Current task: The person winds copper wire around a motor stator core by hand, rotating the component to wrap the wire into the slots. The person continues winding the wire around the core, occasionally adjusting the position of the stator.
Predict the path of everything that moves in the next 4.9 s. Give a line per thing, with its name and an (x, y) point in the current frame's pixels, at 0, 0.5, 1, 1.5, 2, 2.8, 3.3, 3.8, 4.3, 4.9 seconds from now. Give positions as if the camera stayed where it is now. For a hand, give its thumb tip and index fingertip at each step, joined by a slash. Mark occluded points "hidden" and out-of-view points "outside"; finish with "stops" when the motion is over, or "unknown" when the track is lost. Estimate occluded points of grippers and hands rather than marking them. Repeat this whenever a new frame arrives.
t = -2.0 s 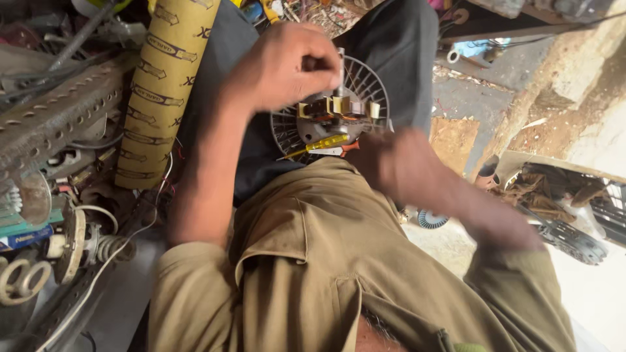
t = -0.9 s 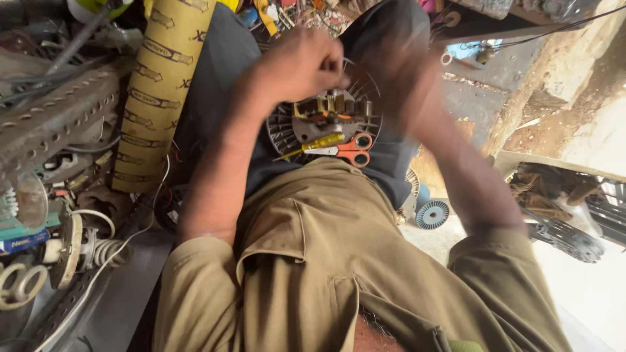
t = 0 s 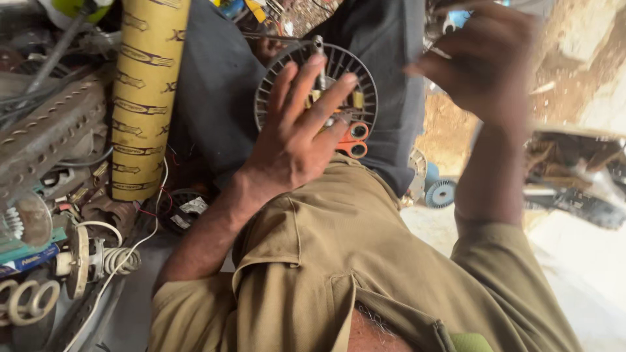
left hand: (344, 123)/(341, 116) (349, 61)/(332, 50) (325, 95)/(324, 85) (338, 117)/(340, 93) (348, 58)/(328, 53) (335, 67)/(329, 62) (347, 59)/(333, 54) (333, 67)/(326, 69) (330, 114)/(321, 110) (327, 113)/(323, 110)
right hand: (405, 74)/(431, 62) (365, 35)/(365, 25) (355, 52)/(360, 44) (364, 112)/(368, 106) (350, 29)/(348, 26) (341, 114)/(355, 107) (363, 61)/(363, 56) (353, 35)/(354, 29) (366, 63)/(373, 57) (366, 72)/(373, 70)

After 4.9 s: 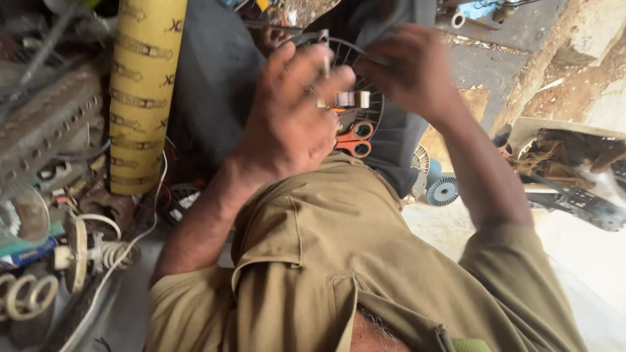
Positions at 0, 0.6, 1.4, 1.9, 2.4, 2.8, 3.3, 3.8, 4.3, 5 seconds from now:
motor stator core with shaft: (333, 99) (330, 101) (325, 97) (322, 95) (346, 76) (342, 81) (343, 64) (333, 74) (339, 87) (331, 93)
copper wire: hidden hidden (412, 140) hidden hidden hidden hidden (334, 87) (345, 74) hidden
left hand: (330, 111)/(326, 107) (339, 117)/(338, 111) (355, 122)/(354, 117) (328, 118)/(326, 113) (358, 94)/(368, 80) (348, 87)/(349, 77) (349, 85)/(352, 67) (320, 91)/(318, 78) (332, 76)/(329, 61) (351, 50)/(340, 48)
right hand: (370, 68)/(378, 66) (375, 71)/(379, 69) (468, 139)/(472, 122) unknown

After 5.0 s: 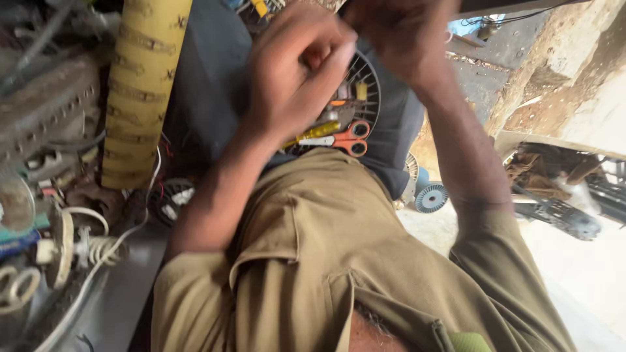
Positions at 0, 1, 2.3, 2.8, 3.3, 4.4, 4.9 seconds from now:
motor stator core with shaft: (335, 94) (331, 102) (332, 98) (330, 103) (336, 93) (328, 102) (323, 99)
left hand: (356, 52)/(346, 50) (342, 113)/(348, 95) (332, 84)/(328, 81) (338, 122)/(337, 111) (336, 100)/(333, 91) (337, 69)/(341, 60) (344, 67)/(334, 60)
right hand: (358, 35)/(359, 37) (375, 92)/(380, 89) (364, 49)/(368, 39) (373, 82)/(380, 80) (372, 114)/(375, 113) (357, 128)/(361, 126) (367, 97)/(366, 87)

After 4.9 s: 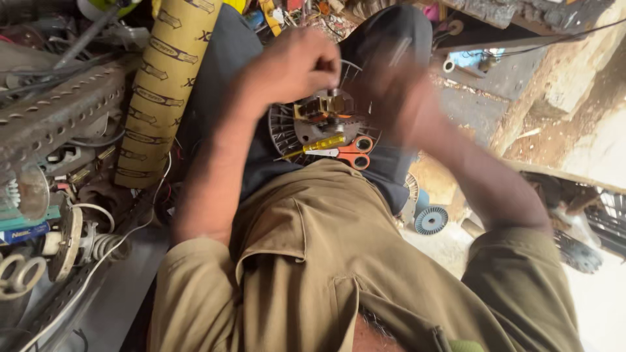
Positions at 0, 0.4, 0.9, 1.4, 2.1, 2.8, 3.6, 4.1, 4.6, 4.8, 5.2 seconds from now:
motor stator core with shaft: (331, 106) (340, 104) (337, 101) (343, 100) (341, 103) (343, 107) (335, 105) (348, 99) (341, 106) stops
copper wire: hidden hidden hidden hidden hidden hidden hidden hidden (392, 49) (392, 33) (347, 90)
left hand: (353, 76)/(343, 70) (350, 87)/(347, 81) (347, 119)/(345, 115) (352, 104)/(353, 97) (345, 120)/(341, 110) (348, 106)/(342, 104) (364, 80)/(350, 70) (371, 65)/(356, 62) (353, 129)/(351, 121) (346, 131)/(343, 125) (330, 124)/(319, 71)
right hand: (372, 107)/(372, 97) (386, 49)/(388, 51) (379, 94)/(384, 86) (397, 116)/(392, 114) (384, 105)/(387, 103) (376, 68)/(377, 61) (372, 87)/(369, 79) (374, 57)/(374, 44) (383, 105)/(385, 100) (370, 94)/(373, 91) (349, 66)/(351, 65)

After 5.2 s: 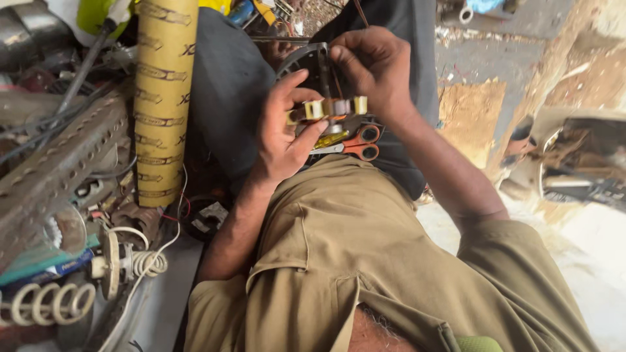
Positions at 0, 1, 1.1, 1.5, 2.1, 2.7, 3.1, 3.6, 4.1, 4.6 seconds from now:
motor stator core with shaft: (330, 109) (333, 93) (336, 93) (332, 100) (341, 132) (344, 108) (338, 102) (338, 103) (339, 106) (334, 105)
copper wire: (337, 83) (331, 83) (333, 81) (341, 85) (349, 119) (360, 104) (346, 108) hidden hidden hidden
left hand: (323, 124)/(299, 74) (317, 103)/(299, 60) (318, 107)/(299, 58) (316, 118)/(305, 69) (318, 140)/(327, 102) (339, 123)/(336, 101) (350, 62)/(345, 60) (342, 77)/(339, 74) (344, 121)/(340, 121) (337, 110)/(337, 108)
right hand: (336, 58)/(338, 56) (363, 97)/(356, 81) (366, 93)/(359, 79) (353, 113)/(357, 95) (379, 124)/(356, 108) (369, 105)/(363, 98) (347, 84)/(364, 86) (362, 57)/(353, 49) (381, 70)/(382, 68) (376, 107)/(382, 106)

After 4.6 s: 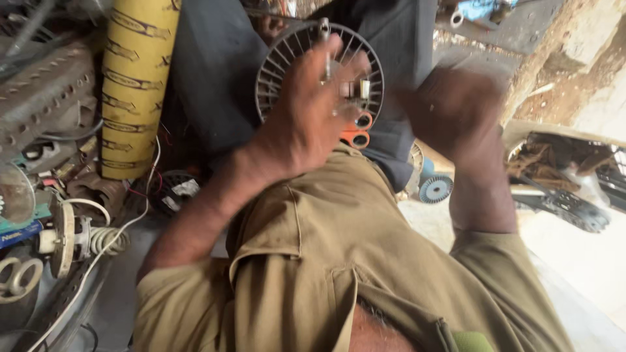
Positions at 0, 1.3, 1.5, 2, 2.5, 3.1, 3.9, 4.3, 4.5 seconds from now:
left hand: (335, 94)/(336, 92) (363, 47)/(340, 44) (340, 59)/(338, 47) (356, 55)/(347, 48) (356, 51)/(337, 43) (351, 53)/(331, 48) (342, 67)/(344, 62) (348, 49)/(332, 45) (332, 85)/(342, 83)
right hand: (374, 96)/(381, 95) (373, 18)/(376, 24) (368, 146)/(359, 132) (355, 71)/(360, 62) (361, 28)/(367, 24) (357, 41)/(358, 26) (368, 126)/(362, 124) (365, 45)/(365, 32) (367, 131)/(364, 125)

